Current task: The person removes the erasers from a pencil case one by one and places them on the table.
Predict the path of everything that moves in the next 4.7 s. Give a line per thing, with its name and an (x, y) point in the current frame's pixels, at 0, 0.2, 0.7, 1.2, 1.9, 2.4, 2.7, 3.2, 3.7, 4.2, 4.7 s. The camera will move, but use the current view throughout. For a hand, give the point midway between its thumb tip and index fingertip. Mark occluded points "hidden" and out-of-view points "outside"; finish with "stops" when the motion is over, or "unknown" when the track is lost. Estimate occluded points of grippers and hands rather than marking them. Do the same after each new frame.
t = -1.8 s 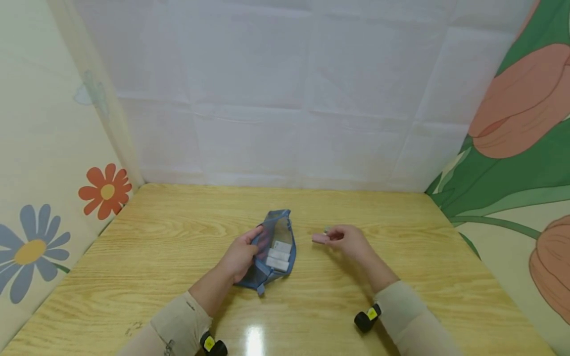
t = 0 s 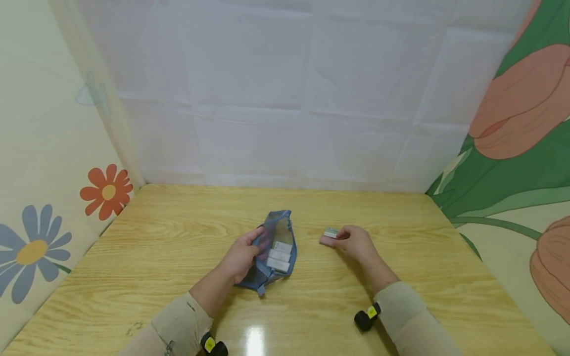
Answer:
small pale grey eraser: (283, 247) (283, 247) (283, 247) (283, 247) (283, 247) (282, 245) (283, 245) (284, 245) (293, 241) (322, 229) (345, 226)
right hand: (325, 241) (327, 239) (313, 238) (289, 245) (281, 249) (279, 248) (279, 248) (281, 248) (289, 244) (317, 233) (342, 228)

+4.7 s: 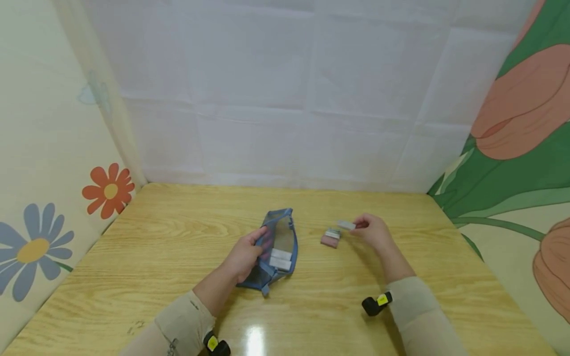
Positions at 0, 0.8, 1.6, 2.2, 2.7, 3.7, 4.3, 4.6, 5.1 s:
right hand: (343, 228) (349, 236) (348, 236) (349, 229) (332, 227) (282, 251) (279, 256) stops

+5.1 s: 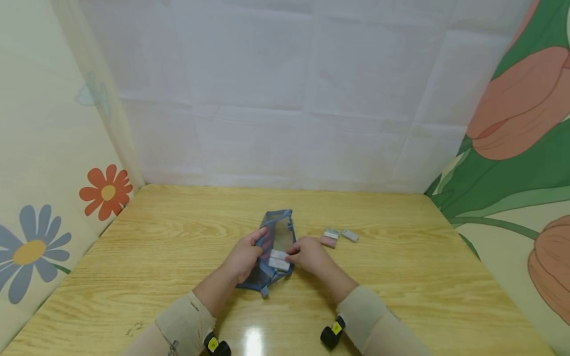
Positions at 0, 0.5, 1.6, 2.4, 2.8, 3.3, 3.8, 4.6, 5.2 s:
long white eraser: (280, 255) (281, 254) (281, 250) (307, 236) (331, 228) (353, 232) (353, 242) stops
right hand: (276, 258) (276, 257) (278, 251) (308, 237) (332, 230) (354, 235) (354, 245) (351, 249) (349, 241)

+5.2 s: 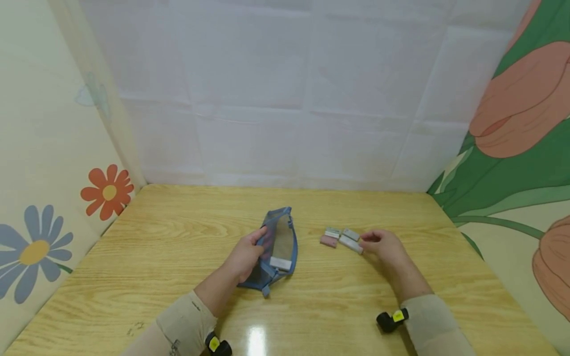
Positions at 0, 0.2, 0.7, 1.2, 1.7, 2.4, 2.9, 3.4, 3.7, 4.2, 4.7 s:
long white eraser: (281, 263) (281, 263) (281, 263) (281, 263) (281, 264) (284, 260) (306, 246) (339, 238) (347, 243) (347, 251) (348, 254)
right hand: (350, 240) (342, 240) (304, 250) (280, 260) (277, 267) (284, 261) (307, 250) (340, 244) (347, 248) (348, 254) (349, 261)

